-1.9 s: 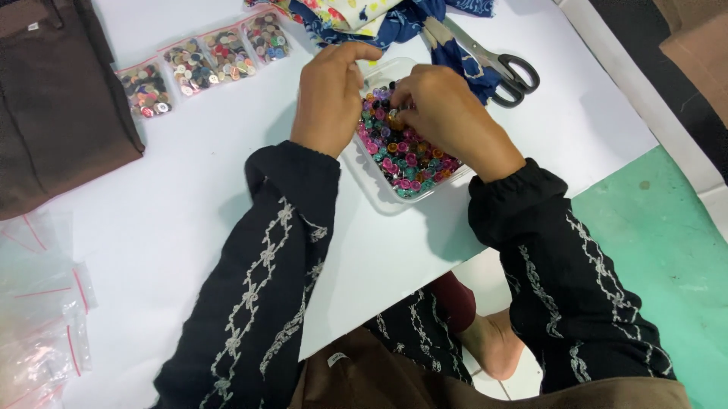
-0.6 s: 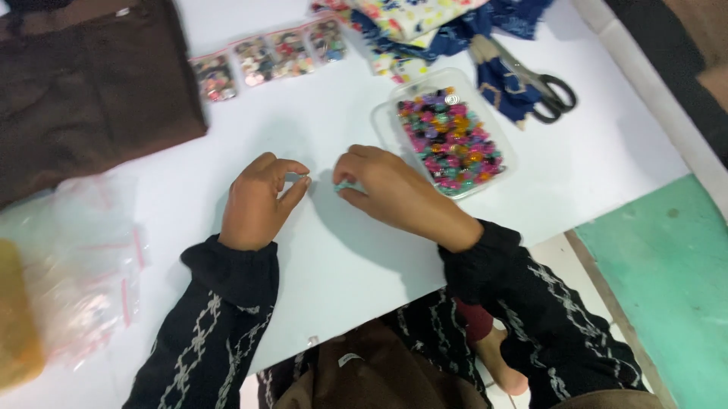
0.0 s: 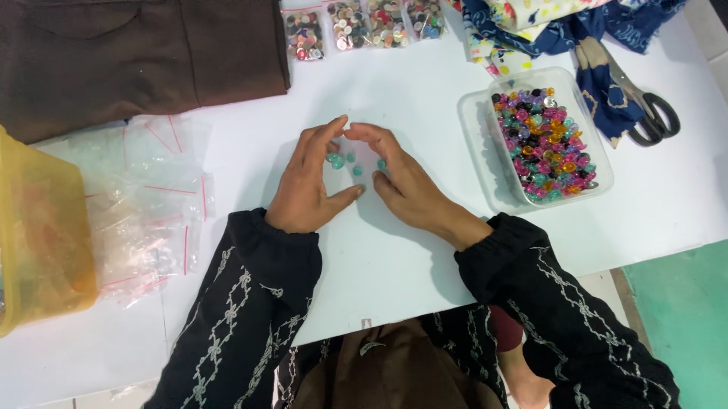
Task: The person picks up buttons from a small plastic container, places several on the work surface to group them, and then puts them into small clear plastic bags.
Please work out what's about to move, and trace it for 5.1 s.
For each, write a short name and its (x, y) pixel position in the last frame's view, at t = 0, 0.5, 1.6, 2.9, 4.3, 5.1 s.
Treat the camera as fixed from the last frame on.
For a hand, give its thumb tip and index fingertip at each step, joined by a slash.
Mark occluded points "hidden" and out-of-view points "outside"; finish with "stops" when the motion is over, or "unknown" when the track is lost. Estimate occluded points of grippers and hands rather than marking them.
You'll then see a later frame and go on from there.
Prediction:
left hand: (356, 188)/(342, 119) (358, 186)/(336, 112) (520, 155)/(530, 146) (509, 140)/(504, 151) (533, 143)/(521, 148) (543, 175)/(541, 172)
right hand: (379, 173)/(350, 126) (367, 185)/(350, 136) (581, 163)/(564, 158) (563, 173)/(542, 162) (585, 159)/(581, 147) (596, 168)/(591, 160)

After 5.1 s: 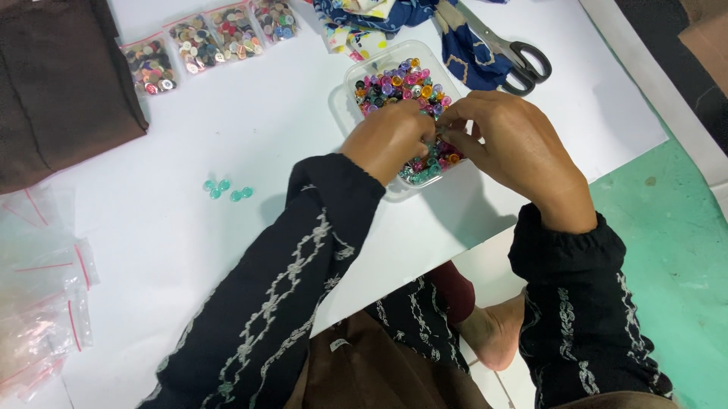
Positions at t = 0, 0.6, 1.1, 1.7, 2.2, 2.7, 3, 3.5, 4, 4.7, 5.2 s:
translucent teal button: hidden hidden (226, 194) (226, 194) (226, 194) (226, 194) (226, 194) (226, 194) (226, 194) (226, 194) (235, 175)
translucent teal button: hidden hidden (244, 192) (244, 192) (244, 192) (244, 192) (244, 192) (244, 192) (244, 192) (244, 173) hidden
translucent teal button: hidden hidden (218, 184) (213, 182) (230, 164) (228, 164) (228, 164) (231, 163) hidden hidden hidden
left hand: (424, 148)/(422, 146) (215, 179)/(217, 167) (206, 209)/(183, 176) (211, 216)/(176, 168) stops
right hand: (447, 136)/(442, 128) (305, 199)/(293, 186) (231, 179)/(217, 174) (224, 185)/(206, 185) (240, 162)/(218, 158) (238, 158)/(215, 150) (248, 149)/(239, 147) (242, 153)/(237, 154) (220, 180)/(211, 174) (227, 186)/(213, 177) (230, 177)/(219, 175)

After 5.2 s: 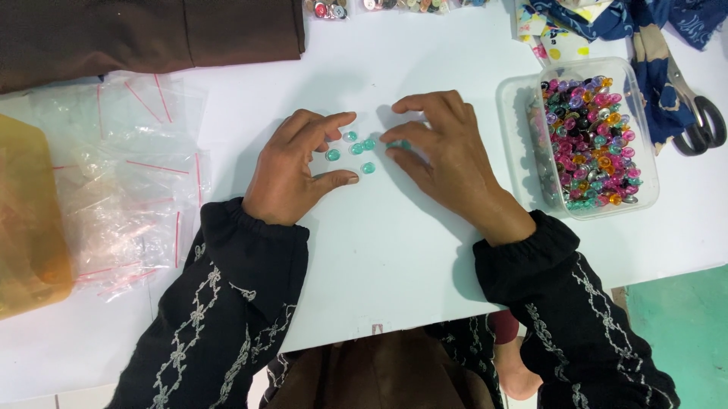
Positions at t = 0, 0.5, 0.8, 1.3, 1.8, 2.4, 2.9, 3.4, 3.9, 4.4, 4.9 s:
translucent teal button: (332, 155) (332, 155) (332, 155) (332, 155) (332, 155) (332, 155) (332, 155) (333, 157) (370, 137) hidden hidden
left hand: (352, 176)/(354, 120) (352, 175)/(352, 119) (353, 178)/(347, 107) (353, 181)/(346, 106) (353, 180)/(347, 108) (352, 180)/(347, 108) (352, 180)/(347, 108) (343, 163)/(348, 114) (370, 144)/(390, 107) (399, 152)/(409, 102) (390, 144)/(403, 101)
right hand: (394, 146)/(387, 140) (382, 147)/(373, 145) (374, 153)/(350, 138) (373, 140)/(371, 142) (372, 143)/(375, 146) (371, 149)/(364, 151) (374, 142)/(372, 143) (383, 146)/(380, 143) (418, 149)/(414, 110) (424, 149)/(413, 118) (417, 147)/(406, 118)

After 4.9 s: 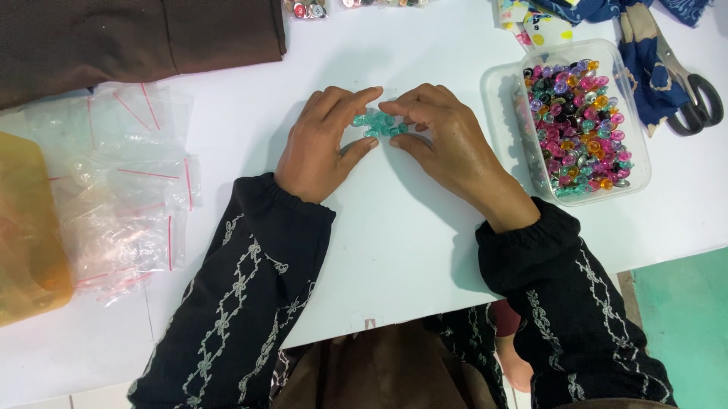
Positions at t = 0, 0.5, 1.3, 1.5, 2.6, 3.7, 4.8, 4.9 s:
small clear zip bag: hidden hidden hidden (167, 218) (330, 185) (338, 165) (330, 171) (326, 170)
left hand: (372, 138)/(380, 93) (370, 140)/(366, 89) (167, 198)/(110, 164) (157, 196)/(122, 163) (294, 184)/(276, 138) (333, 161)/(324, 158) (354, 174)/(341, 127) (350, 166)/(338, 129)
right hand: (397, 138)/(384, 110) (371, 126)/(369, 96) (186, 230)/(159, 187) (170, 220)/(139, 178) (347, 185)/(337, 147) (349, 164)/(350, 141) (341, 184)/(331, 155) (339, 189)/(327, 153)

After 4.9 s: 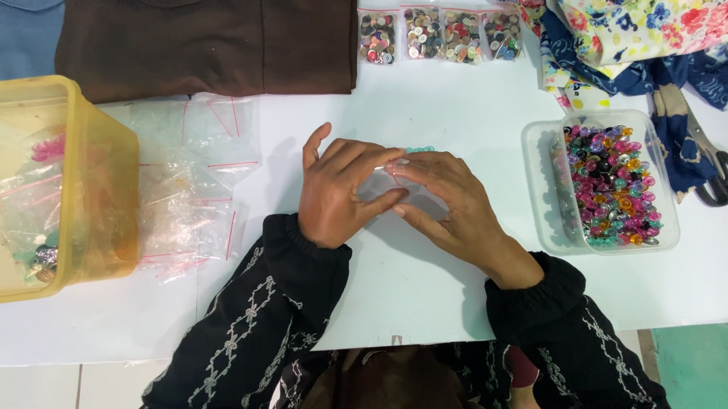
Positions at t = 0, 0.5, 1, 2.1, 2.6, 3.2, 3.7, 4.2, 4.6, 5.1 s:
small clear zip bag: (386, 185) (384, 181) (353, 147) (373, 160) (373, 159) (375, 167) (379, 168) (372, 161) (366, 155) (368, 157)
left hand: (403, 186)/(402, 152) (397, 174)/(398, 150) (376, 152)/(361, 118) (394, 170)/(386, 136) (393, 170)/(385, 135) (400, 179)/(392, 144) (404, 185)/(395, 152) (398, 173)/(391, 140) (387, 164)/(378, 130) (387, 166)/(380, 130)
right hand: (395, 203)/(391, 171) (385, 210)/(381, 175) (422, 172)/(423, 124) (420, 179)/(420, 147) (435, 173)/(426, 158) (443, 159)/(440, 142) (392, 158)/(373, 151) (414, 145)/(395, 135) (417, 178)/(397, 169) (425, 170)/(411, 161)

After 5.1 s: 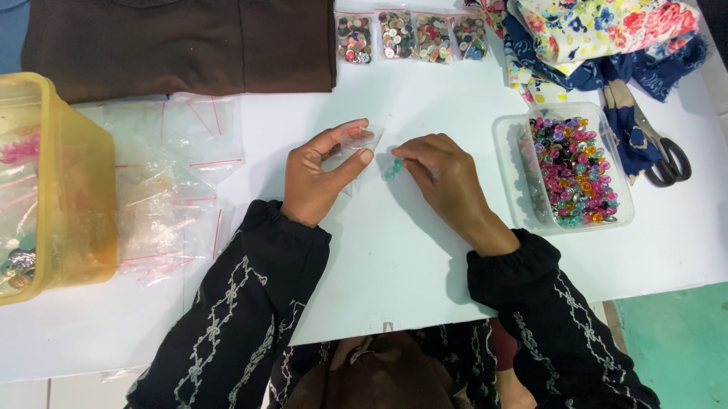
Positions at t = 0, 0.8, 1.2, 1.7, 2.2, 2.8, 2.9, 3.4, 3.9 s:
small clear zip bag: (354, 149) (363, 156) (366, 158) (351, 146) (352, 145) (360, 151) (361, 151) (352, 150) (374, 173)
left hand: (373, 156)/(365, 123) (388, 170)/(380, 137) (391, 172)/(380, 141) (374, 154)/(364, 124) (374, 153)/(363, 125) (385, 163)/(374, 134) (385, 163)/(374, 134) (379, 156)/(373, 132) (367, 148)/(395, 145)
right hand: (408, 160)/(395, 152) (396, 141)/(395, 125) (374, 144)/(362, 135) (404, 157)/(386, 138) (412, 190)/(398, 186) (397, 133)/(378, 129) (384, 131)/(359, 134) (375, 134)/(348, 129) (385, 165)/(378, 147)

